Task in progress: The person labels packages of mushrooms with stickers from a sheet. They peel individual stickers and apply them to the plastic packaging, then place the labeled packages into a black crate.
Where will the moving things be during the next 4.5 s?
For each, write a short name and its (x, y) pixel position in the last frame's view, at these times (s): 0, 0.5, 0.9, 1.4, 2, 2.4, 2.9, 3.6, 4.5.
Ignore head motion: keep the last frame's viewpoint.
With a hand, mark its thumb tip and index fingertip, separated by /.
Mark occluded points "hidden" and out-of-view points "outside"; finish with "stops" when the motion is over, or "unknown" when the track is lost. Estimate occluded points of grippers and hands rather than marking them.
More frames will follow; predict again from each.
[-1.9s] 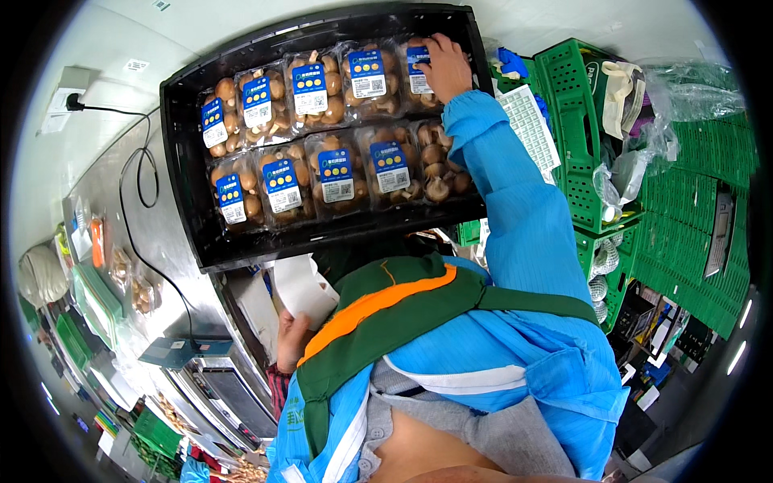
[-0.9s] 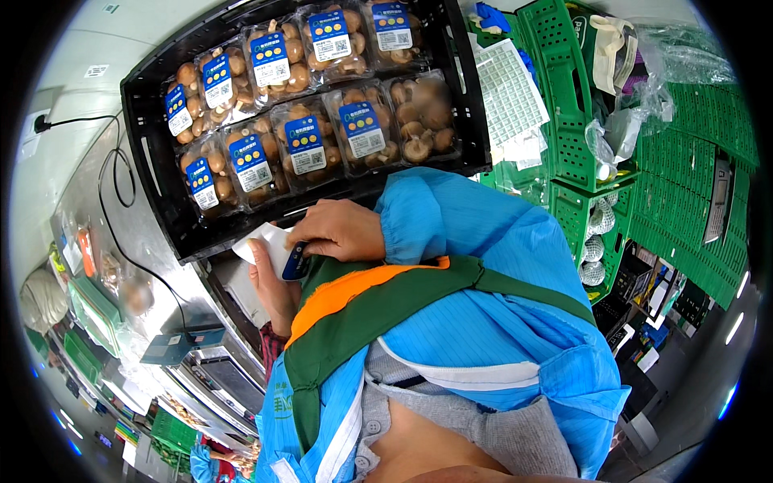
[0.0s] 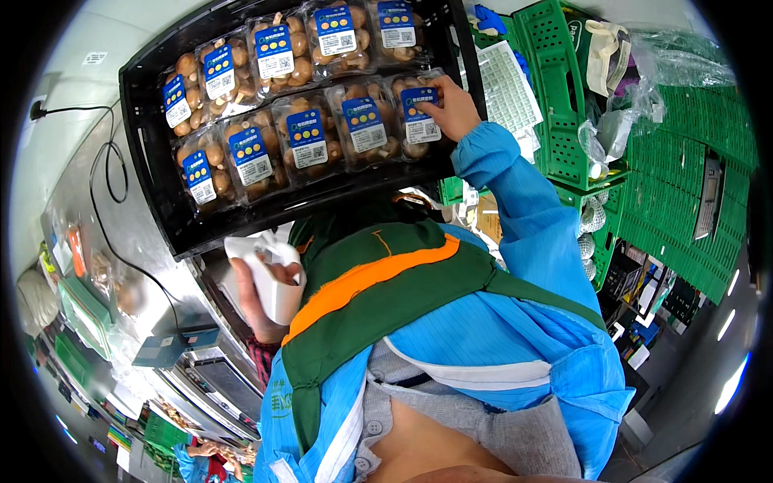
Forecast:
strip of blue labels on white backing: (273, 275) (288, 257) (271, 247) (268, 260) (219, 257) (203, 256) (223, 252) stops
torn piece of white backing paper: hidden hidden hidden hidden hidden (453, 265) (514, 254) hidden hidden
long strip of small green and white stickers: hidden hidden hidden hidden (478, 169) (478, 169) (462, 140) (545, 226) (545, 141)
left hand: (226, 263)/(259, 251) (286, 276)/(297, 267) (244, 264)/(257, 252) (232, 300)/(215, 302) (192, 272)/(199, 260) (177, 275)/(190, 270) (157, 273)/(159, 272) (478, 221)/(492, 196) (182, 264)/(178, 274)
right hand: (421, 106)/(431, 89) (420, 121)/(413, 92) (289, 272)/(275, 270) (235, 276)/(231, 276) (312, 269)/(289, 251) (485, 175)/(481, 174) (451, 182)/(461, 176) (530, 177)/(524, 161) (635, 124)/(612, 83)

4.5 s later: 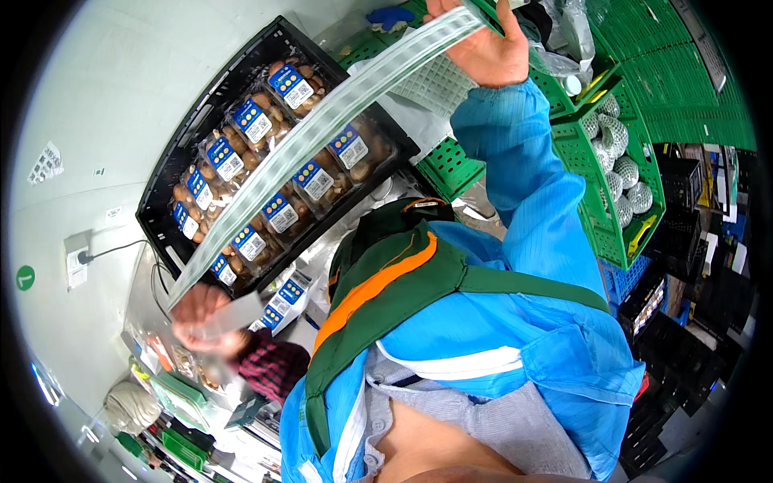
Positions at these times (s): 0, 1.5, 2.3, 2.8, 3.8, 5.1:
long strip of small green and white stickers: (316, 127) (267, 320) (255, 349) (247, 336) (248, 341) (259, 322)
small green and white sticker: hidden hidden hidden (259, 304) (236, 273) (232, 261)
left hand: (188, 320)/(191, 328) (266, 340)/(265, 320) (261, 322)/(257, 315) (266, 302)/(265, 301) (260, 313)/(262, 312) (279, 300)/(280, 298)
right hand: (508, 3)/outside (276, 349)/(260, 353) (254, 328)/(242, 339) (260, 295)/(248, 292) (235, 268)/(235, 268) (265, 241)/(261, 242)

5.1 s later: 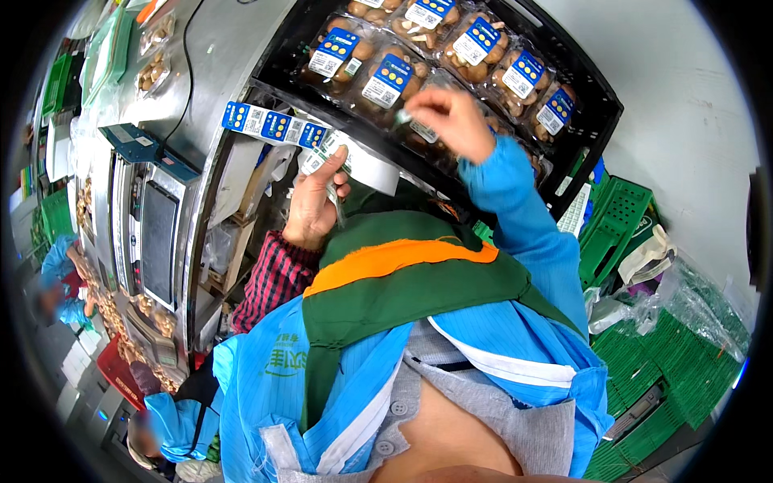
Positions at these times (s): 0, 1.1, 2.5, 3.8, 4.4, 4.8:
long strip of small green and white stickers: (329, 159) (350, 162) (358, 175) (402, 196) (414, 204) (428, 212)
small green and white sticker: (402, 117) (412, 92) stops
small green and white sticker: hidden (372, 152) (439, 122) (452, 134) stops
small green and white sticker: hidden hidden hidden hidden (460, 226) (473, 250)
left hand: (343, 155)/(341, 153) (353, 160)/(358, 158) (362, 171)/(367, 168) (401, 186)/(404, 186) (416, 193)/(419, 197) (423, 204)/(424, 204)
right hand: (413, 120)/(409, 114) (392, 164)/(378, 143) (444, 132)/(443, 122) (499, 144)/(508, 133) (440, 226)/(435, 217) (463, 245)/(459, 239)

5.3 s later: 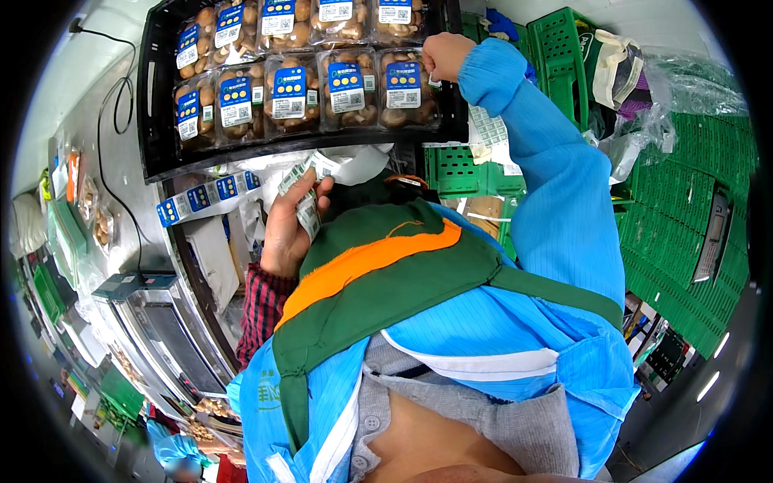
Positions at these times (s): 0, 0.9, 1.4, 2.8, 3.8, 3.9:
long strip of small green and white stickers: (309, 181) (297, 170) (290, 176) (281, 157) (265, 165) (264, 163)
small green and white sticker: hidden (321, 161) (359, 29) (362, 6) stops
small green and white sticker: hidden hidden hidden (299, 141) (291, 23) (302, 15)
left hand: (307, 170)/(316, 172) (299, 164)/(306, 164) (287, 165)/(294, 166) (273, 151)/(281, 149) (256, 154)/(264, 151) (253, 155)/(261, 151)
right hand: (436, 75)/(436, 68) (339, 163)/(319, 153) (365, 30)/(360, 26) (315, 130)/(307, 132) (291, 34)/(285, 23) (280, 93)/(262, 86)

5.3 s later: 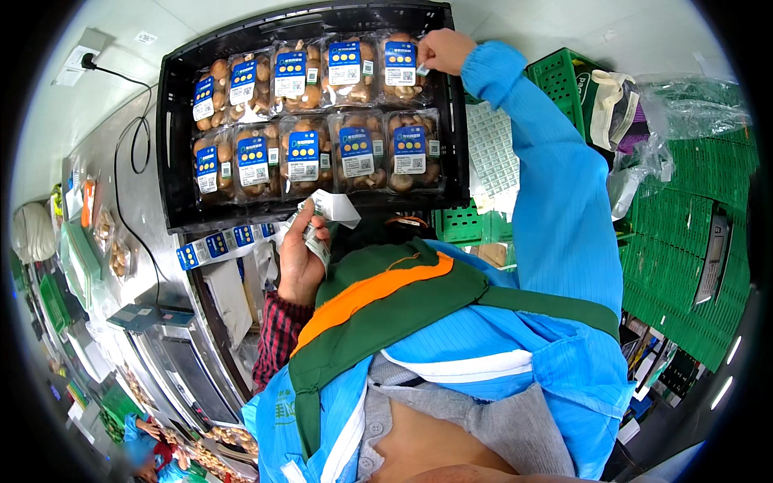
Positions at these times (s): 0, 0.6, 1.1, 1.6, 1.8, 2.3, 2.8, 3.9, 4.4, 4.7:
long strip of small green and white stickers: (314, 220) (308, 227) (292, 223) (297, 220) (287, 232) (282, 236) (269, 232) (257, 241) (261, 246) (266, 252)
small green and white sticker: hidden hidden hidden (270, 207) (260, 91) (265, 82) (249, 91) hidden hidden (262, 80)
left hand: (306, 204)/(312, 203) (295, 216)/(303, 215) (263, 218)/(272, 215) (266, 219)/(274, 219) (262, 221)/(269, 221) (253, 224)/(260, 225) (233, 223)/(242, 221) (220, 226)/(228, 229) (236, 230)/(244, 228) (251, 262)/(264, 258)
right hand: (427, 64)/(425, 60) (420, 50)/(418, 47) (344, 111)/(336, 104) (287, 188)/(281, 187) (272, 89)/(266, 85) (270, 77)/(268, 68) (253, 88)/(252, 84) (225, 92)/(224, 87) (211, 122)/(211, 114) (201, 226)/(206, 233)

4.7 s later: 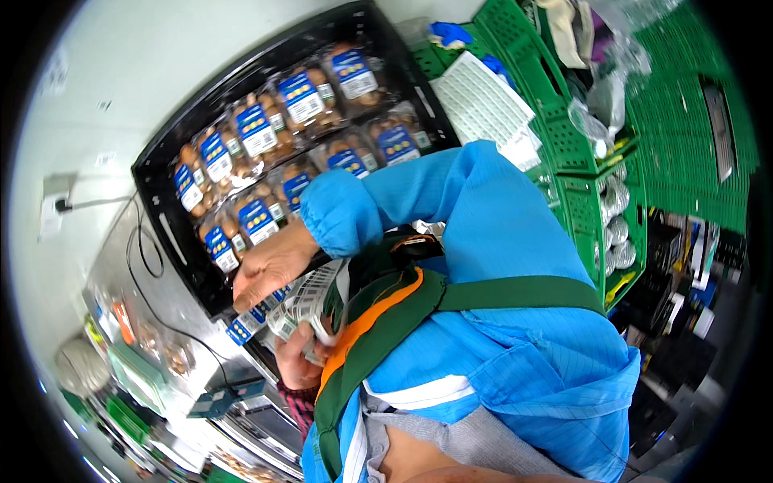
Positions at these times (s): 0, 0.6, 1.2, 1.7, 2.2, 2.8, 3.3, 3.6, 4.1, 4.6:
long strip of small green and white stickers: (309, 302) (387, 122) outside (460, 4) (455, 24) (449, 49) stops
large sheet of green QR stickers: (481, 101) (481, 101) (457, 106) (552, 99) (586, 131) (431, 155) (347, 228) (339, 245) (331, 260) (327, 260)
left hand: (301, 323)/(311, 312) (525, 71)/(508, 82) unknown
right hand: (241, 313)/(247, 313) (517, 150)/(502, 144) (507, 111)/(509, 117) (585, 110)/(590, 109) (647, 163)/(646, 164) (518, 108)/(513, 88) (416, 147)/(399, 128) (400, 165)/(386, 147) (376, 172)/(375, 163) (364, 169)/(360, 163)

